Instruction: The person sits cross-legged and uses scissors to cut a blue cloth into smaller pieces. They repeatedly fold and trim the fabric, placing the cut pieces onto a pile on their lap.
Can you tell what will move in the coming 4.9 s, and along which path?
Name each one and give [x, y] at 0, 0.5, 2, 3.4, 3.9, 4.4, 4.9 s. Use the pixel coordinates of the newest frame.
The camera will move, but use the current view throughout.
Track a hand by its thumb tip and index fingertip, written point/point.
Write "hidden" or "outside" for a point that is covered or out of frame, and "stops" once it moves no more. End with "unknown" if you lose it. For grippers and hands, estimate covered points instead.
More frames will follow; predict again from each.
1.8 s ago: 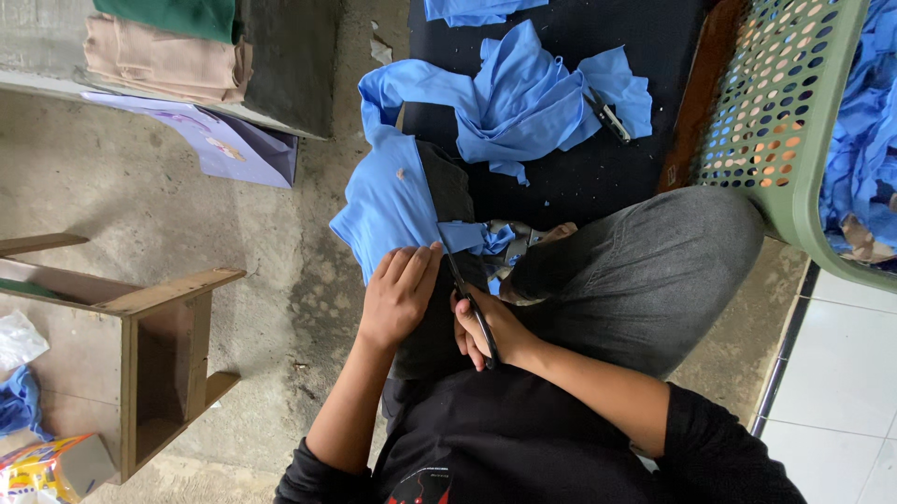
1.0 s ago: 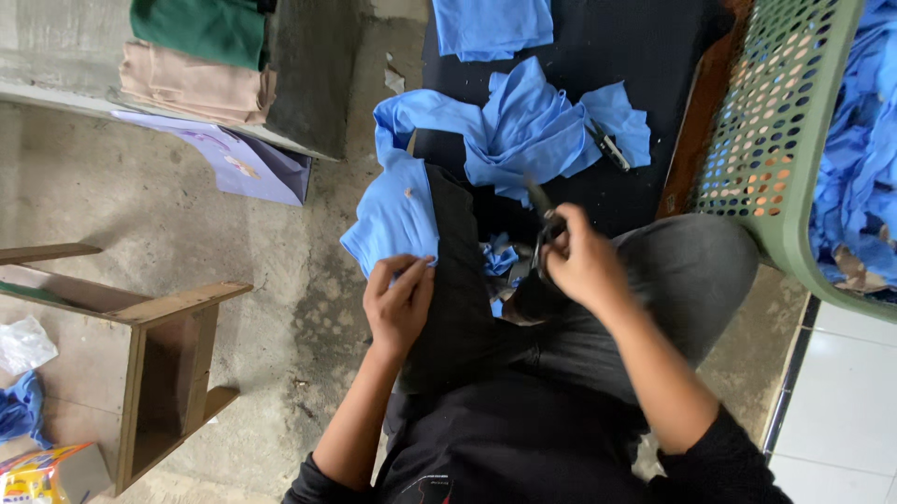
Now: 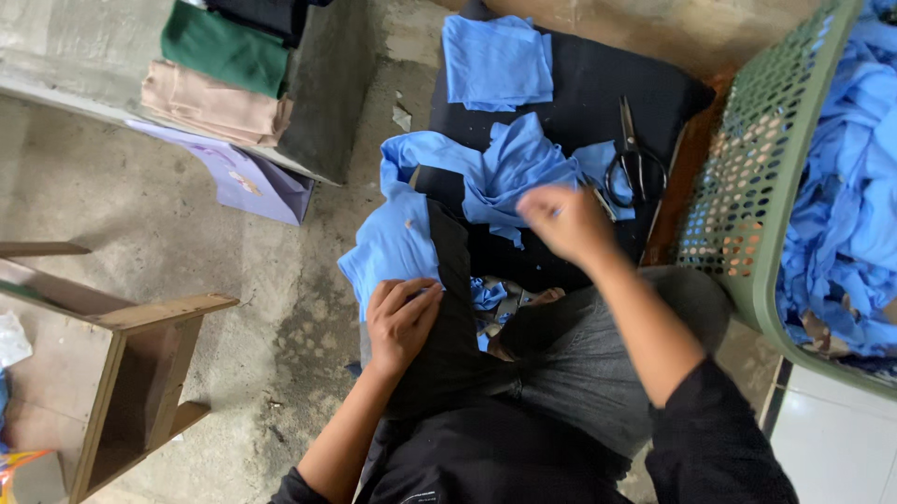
large blue cloth: [399, 227] [401, 235] [410, 303] [443, 297] [441, 293] stops
left hand: [439, 291]/[440, 288] [410, 287]/[411, 291] [245, 308]/[258, 318] [395, 244]/[409, 251] [370, 230]/[363, 237] [443, 274]/[413, 227] [468, 421]/[472, 411]
right hand: [520, 206]/[522, 202] [428, 282]/[428, 286] [406, 498]/[399, 488] [517, 241]/[511, 243] [537, 209]/[532, 214] [487, 202]/[473, 196] [617, 191]/[623, 176]

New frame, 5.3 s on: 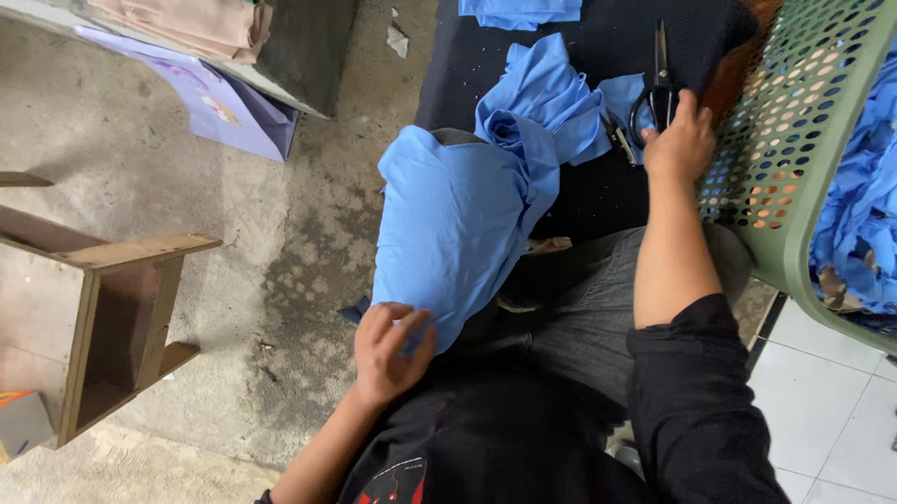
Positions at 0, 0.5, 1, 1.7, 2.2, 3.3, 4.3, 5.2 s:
black-handled scissors: [662, 87] [668, 95] [712, 75] [538, 371] [612, 292] [646, 126] [577, 219] [548, 241]
large blue cloth: [451, 231] [444, 235] [436, 228] [444, 226] [447, 233] [420, 218] [435, 209] [433, 211]
left hand: [431, 324]/[427, 312] [451, 340]/[448, 337] [449, 342]/[449, 332] [457, 332]/[457, 328] [369, 243]/[365, 235] [204, 130]/[216, 149] [486, 323]/[487, 317] [445, 118]/[445, 124]
right hand: [646, 131]/[682, 95] [624, 111]/[664, 96] [712, 91]/[727, 64] [594, 374]/[514, 391] [610, 318]/[577, 295] [564, 114]/[612, 114] [522, 226]/[547, 212] [487, 238]/[525, 225]

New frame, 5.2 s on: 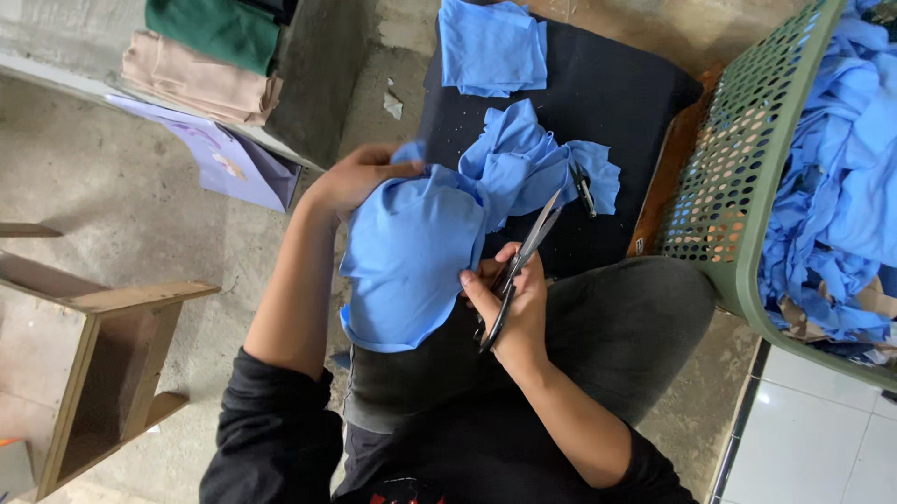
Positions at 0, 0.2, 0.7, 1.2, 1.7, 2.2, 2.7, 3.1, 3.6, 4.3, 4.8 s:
black-handled scissors: [513, 270] [525, 268] [514, 258] [503, 333] [497, 340] [474, 311] [475, 310] [471, 310] [465, 307] stops
large blue cloth: [416, 249] [409, 228] [414, 235] [401, 224] stops
left hand: [426, 169]/[426, 175] [332, 89]/[332, 121] [348, 146]/[330, 133] [430, 280]/[430, 269] [423, 302]/[441, 286] [426, 303]/[441, 293] [418, 310]/[440, 294] [421, 304]/[440, 295] stops
right hand: [464, 272]/[499, 260] [473, 266]/[508, 259] [467, 255]/[499, 250] [488, 364]/[473, 326] [482, 358]/[467, 352] [459, 321]/[444, 326] [459, 321]/[446, 326] [456, 316]/[447, 327] [448, 311]/[435, 320] [443, 308]/[425, 318] [441, 305]/[428, 323]

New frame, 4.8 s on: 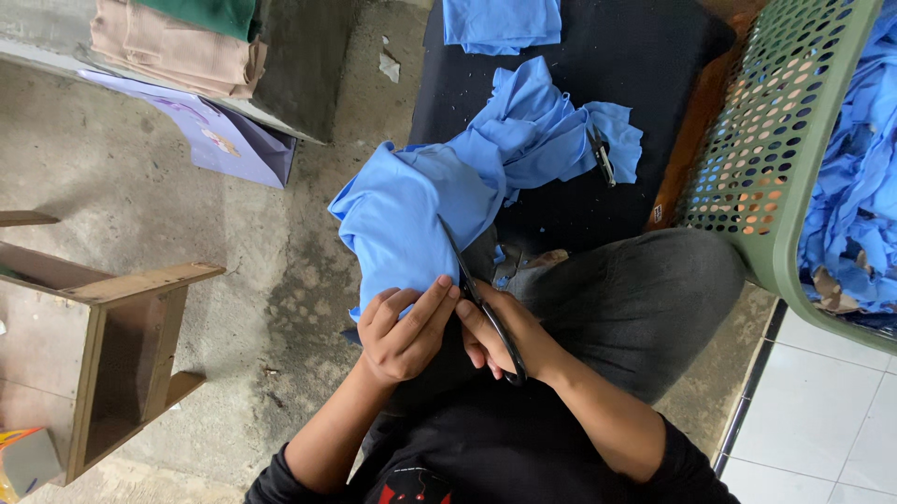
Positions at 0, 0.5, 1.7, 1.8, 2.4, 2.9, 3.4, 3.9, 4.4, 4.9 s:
black-handled scissors: [476, 298] [480, 295] [485, 302] [487, 297] [485, 292] [483, 283] [487, 286] [516, 342] [552, 221] [577, 282]
large blue cloth: [412, 217] [414, 220] [405, 224] [407, 223] [400, 227] [400, 225] [409, 229] [416, 227] [418, 239] [442, 232]
left hand: [442, 300]/[456, 295] [439, 312]/[458, 301] [427, 341]/[456, 321] [428, 335]/[455, 322] [419, 334]/[444, 323] [420, 325]/[441, 321] [381, 261]/[334, 227] [380, 274]/[370, 282] [403, 162]/[403, 160] [454, 336]/[409, 294]
right hand: [457, 299]/[443, 316] [482, 292]/[456, 325] [486, 305]/[477, 348] [488, 297]/[473, 335] [485, 280]/[473, 349] [485, 275]/[466, 324] [489, 284]/[471, 313] [514, 346]/[505, 361] [488, 223]/[526, 223] [521, 269]/[560, 270]

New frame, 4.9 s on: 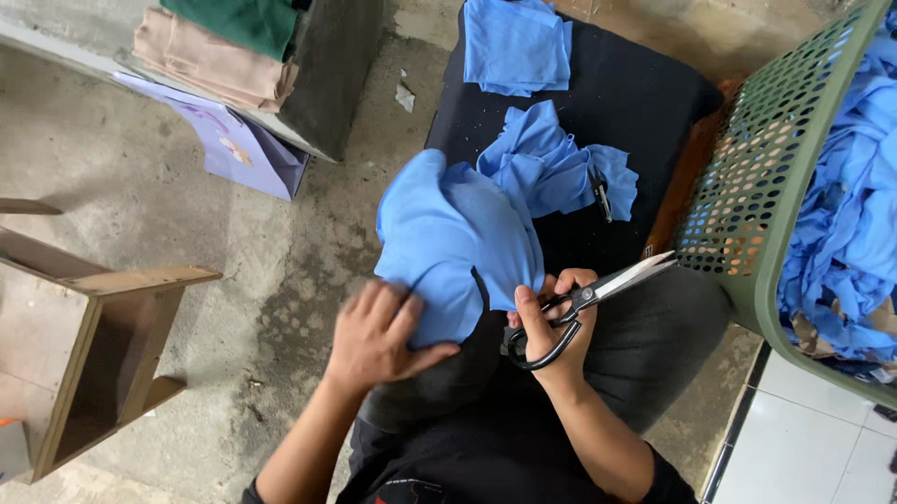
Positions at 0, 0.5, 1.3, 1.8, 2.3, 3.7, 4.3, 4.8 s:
black-handled scissors: [577, 302] [571, 338] [572, 185] [639, 237] [538, 388] [492, 379] [487, 374] [483, 369]
large blue cloth: [455, 245] [453, 261] [457, 269] [465, 256] [464, 258] [455, 267] [456, 263] [460, 261]
left hand: [458, 344]/[419, 300] [437, 389]/[416, 401] [406, 198]/[414, 212] [409, 166]/[392, 140] [471, 350]/[459, 347] [464, 368]/[455, 368] [457, 369]/[455, 367] [454, 373]/[453, 370]
right hand: [526, 287]/[562, 290] [517, 325]/[548, 326] [517, 198]/[541, 197] [588, 214]/[625, 229] [521, 429]/[505, 392] [473, 388]/[455, 376] [467, 377]/[448, 363] [463, 373]/[448, 355]

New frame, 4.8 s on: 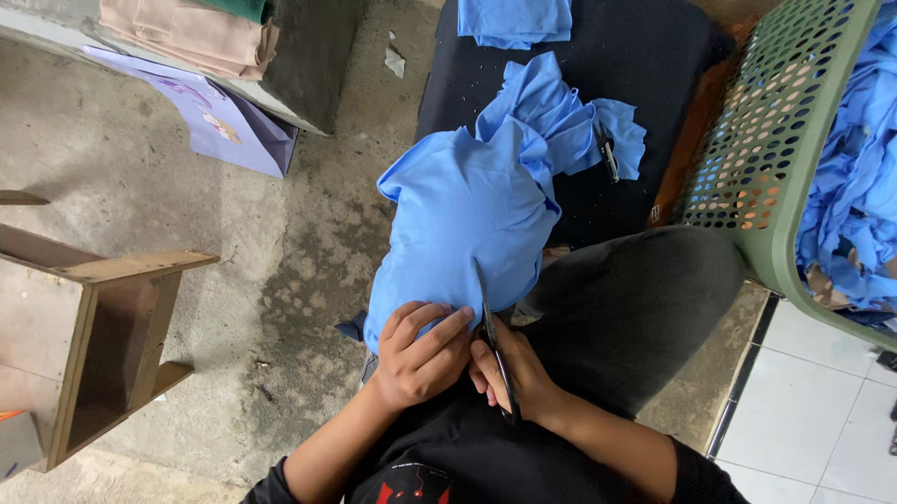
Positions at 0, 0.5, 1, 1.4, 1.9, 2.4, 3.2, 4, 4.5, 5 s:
black-handled scissors: [492, 337] [500, 348] [494, 331] [495, 330] [491, 326] [488, 323] [486, 317] [500, 307] [587, 366] [588, 322]
left hand: [463, 342]/[461, 339] [468, 336]/[461, 341] [463, 340]/[459, 345] [462, 340]/[455, 347] [470, 348]/[458, 347] [467, 355]/[462, 354] [467, 357]/[460, 356] [455, 356]/[453, 362] [419, 365]/[419, 343] [457, 361]/[450, 349]
right hand: [472, 342]/[455, 325] [482, 352]/[468, 351] [474, 334]/[455, 333] [474, 337]/[449, 318] [472, 331]/[448, 310] [469, 329]/[450, 322] [468, 325]/[450, 318] [483, 308]/[457, 306] [550, 395]/[557, 365] [536, 297]/[579, 301]

